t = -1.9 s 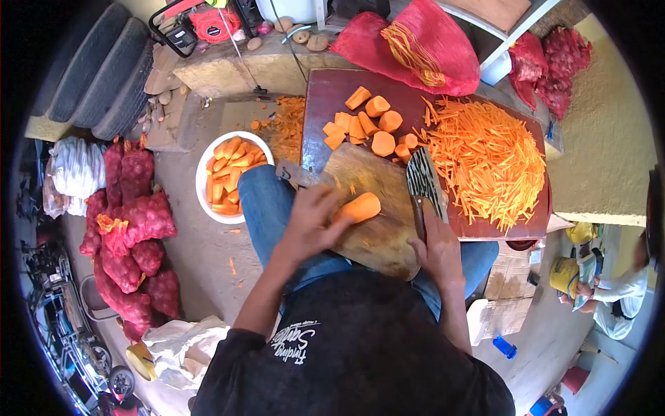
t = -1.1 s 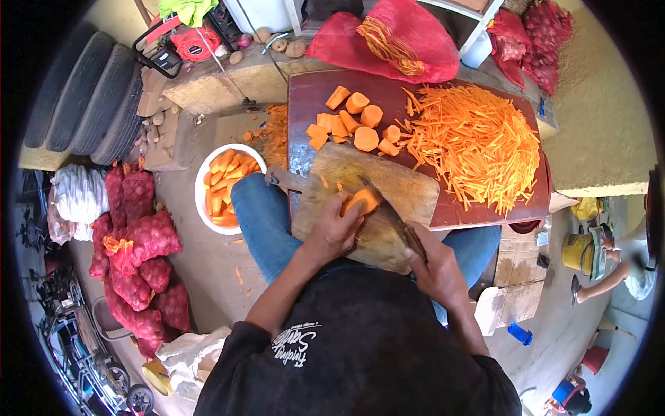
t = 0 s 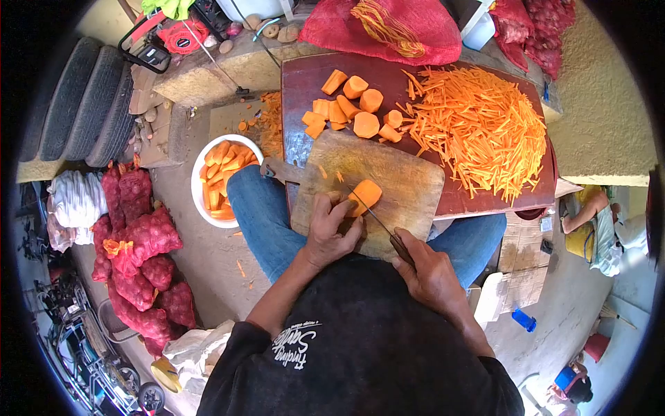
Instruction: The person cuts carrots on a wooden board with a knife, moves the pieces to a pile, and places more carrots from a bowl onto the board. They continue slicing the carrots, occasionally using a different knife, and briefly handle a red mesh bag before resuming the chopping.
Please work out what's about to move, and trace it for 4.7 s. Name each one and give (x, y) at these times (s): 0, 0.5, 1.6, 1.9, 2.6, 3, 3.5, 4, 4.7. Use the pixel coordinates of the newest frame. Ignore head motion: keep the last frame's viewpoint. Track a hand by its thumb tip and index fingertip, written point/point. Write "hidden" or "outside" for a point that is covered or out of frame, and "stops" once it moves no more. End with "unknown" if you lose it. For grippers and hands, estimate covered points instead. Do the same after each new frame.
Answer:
knife with patterned dark blade: (380, 224) (375, 225) (357, 199) (355, 198) (346, 187) (356, 195) (401, 204) (396, 202) (400, 197)
thick peeled carrot piece: (366, 194) (344, 180) (299, 193) (309, 200) (320, 195) (337, 207) (376, 202) (412, 209) (406, 195)
small tapered carrot chunk: hidden hidden hidden hidden hidden hidden (344, 193) (349, 192) (346, 172)
left hand: (356, 219)/(352, 202) (357, 216)/(358, 204) (346, 204)/(341, 190) (344, 201)/(339, 192) (337, 197)/(333, 185) (341, 198)/(332, 180) (356, 198)/(344, 169) (361, 202)/(361, 173) (359, 184)/(354, 153)
right hand: (394, 262)/(401, 231) (389, 259)/(394, 234) (377, 235)/(380, 211) (372, 231)/(376, 206) (362, 223)/(363, 202) (375, 227)/(371, 205) (408, 241)/(413, 222) (404, 237)/(409, 222) (411, 230)/(413, 212)

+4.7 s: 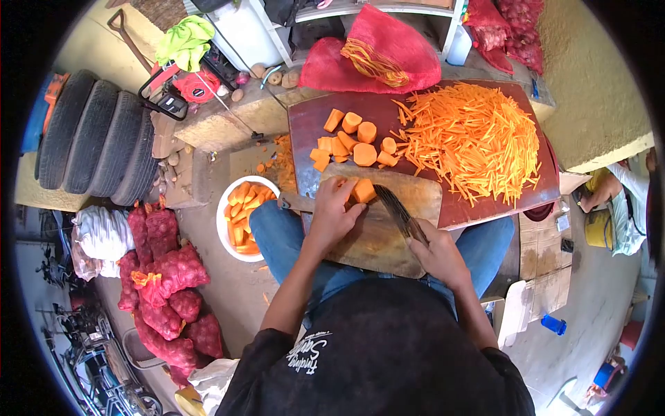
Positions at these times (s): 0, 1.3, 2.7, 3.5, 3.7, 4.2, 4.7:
knife with patterned dark blade: (399, 213) (397, 219) (434, 195) (418, 185) (423, 203) (412, 210) (403, 211)
thick peeled carrot piece: (364, 190) (375, 200) (384, 159) stops
small tapered carrot chunk: (350, 197) hidden hidden (344, 168) (330, 163) (309, 129) (320, 128)
left hand: (362, 206)/(355, 179) (377, 216)/(370, 189) (370, 165)/(368, 154) (348, 181)/(337, 158) (342, 172)/(330, 152) (310, 134)/(306, 118) (301, 153)/(299, 149)
right hand: (412, 241)/(413, 225) (406, 250)/(410, 228) (435, 215)/(434, 207) (417, 206)/(418, 185) (427, 231)/(427, 211) (418, 244)/(422, 217) (409, 248)/(415, 219)

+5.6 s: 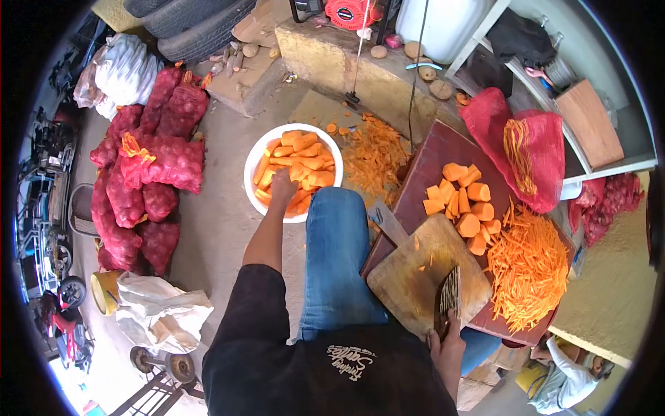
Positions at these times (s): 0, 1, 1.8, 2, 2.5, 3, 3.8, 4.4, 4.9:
knife with patterned dark blade: (449, 296) (450, 302) (461, 309) (460, 311) (467, 316) (465, 313) (460, 325) (448, 292) (460, 326)
tapered peeled carrot: hidden (382, 229) (439, 293) (451, 286) (454, 287) (447, 291) stops
left hand: (295, 182)/(289, 168) (380, 238)/(371, 215) (439, 298)/(439, 279) (437, 307)/(455, 288) (450, 297)/(462, 279) (441, 297)/(451, 290) (426, 302)/(448, 293) stops
right hand: (432, 331)/(451, 311) (436, 336)/(454, 315) (448, 347)/(461, 326) (447, 347)/(461, 326) (453, 346)/(467, 327) (454, 346)/(467, 326) (454, 357)/(464, 335) (442, 321)/(451, 301) (452, 359)/(466, 335)

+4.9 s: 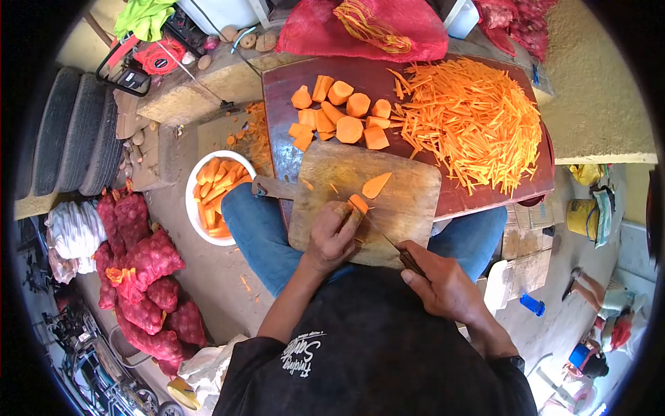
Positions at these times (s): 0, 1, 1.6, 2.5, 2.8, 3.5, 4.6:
knife with patterned dark blade: (387, 237) (373, 205) (370, 222) (372, 219) (372, 221) (363, 208) (367, 218)
right hand: (403, 277)/(403, 242) (393, 243)/(389, 215) (396, 270)/(396, 234) (396, 267)/(398, 231) (396, 269)/(396, 232) (384, 237)/(375, 211) (392, 264)/(390, 227)

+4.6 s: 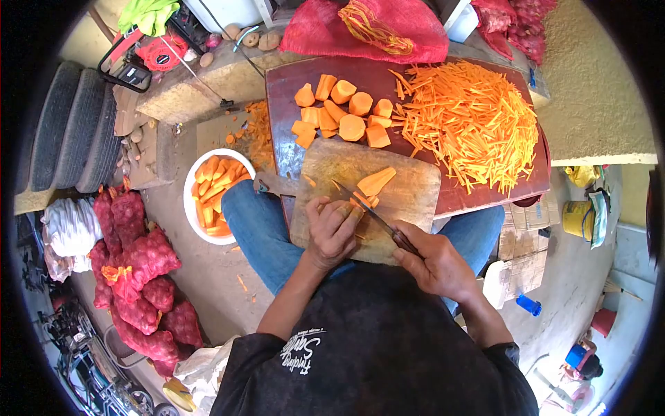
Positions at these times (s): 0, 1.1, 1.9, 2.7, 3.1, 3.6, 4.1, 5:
knife with patterned dark blade: (371, 212) (383, 187) (422, 217) (424, 218) (424, 219) (418, 216) (413, 216) (413, 221)
tapered peeled carrot: (359, 201) (366, 197) (371, 175) (351, 139) (338, 113) hidden hidden hidden
wide round carrot chunk: (352, 128) (352, 128) (352, 128) (352, 128) (352, 128) (352, 128) (359, 126) (302, 117)
long flat carrot slice: (376, 181) (376, 181) (387, 176) (375, 157) stops
left hand: (353, 226)/(359, 209) (370, 212)/(362, 188) (370, 190)/(365, 160) (353, 153)/(347, 131) (341, 128)/(334, 109) (354, 137)/(354, 111) (366, 138)/(361, 102) (314, 133)/(301, 105)
right hand: (396, 258)/(393, 221) (403, 226)/(398, 205) (434, 252)/(435, 240) (434, 252)/(437, 241) (433, 251)/(434, 236) (427, 252)/(428, 235) stops

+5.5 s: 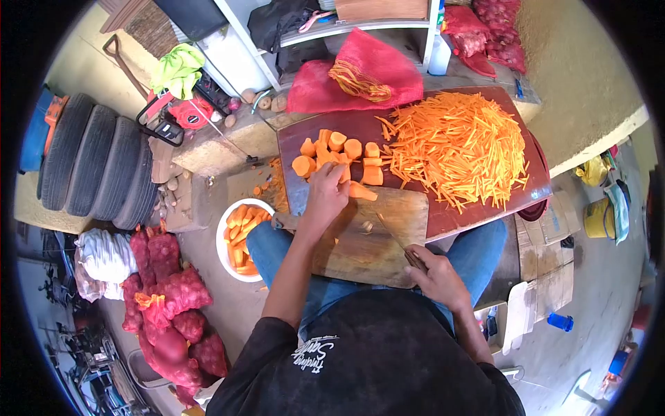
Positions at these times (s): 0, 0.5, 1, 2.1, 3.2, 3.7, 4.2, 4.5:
knife with patterned dark blade: (398, 239) (396, 237) (391, 237) (386, 238) (385, 242) (380, 203) (365, 201) (362, 202)
thick peeled carrot piece: (372, 176) (372, 176) (374, 176) (301, 193) (305, 183) stops
long flat carrot slice: (362, 191) (362, 191) (362, 191) (362, 191) (362, 191) (355, 174) stops
left hand: (349, 182)/(346, 166) (367, 186)/(366, 168) (373, 184)/(372, 171) (306, 196)/(298, 185) (295, 186)/(289, 180) (268, 217)/(260, 212) (259, 259)/(253, 257) (258, 236)/(245, 224)
right hand: (409, 270)/(410, 250) (410, 269)/(409, 250) (406, 272)/(408, 251) (405, 276)/(405, 253) (403, 273)/(404, 252) (388, 215)/(391, 199) (382, 221)/(383, 216) (374, 221)/(376, 217)

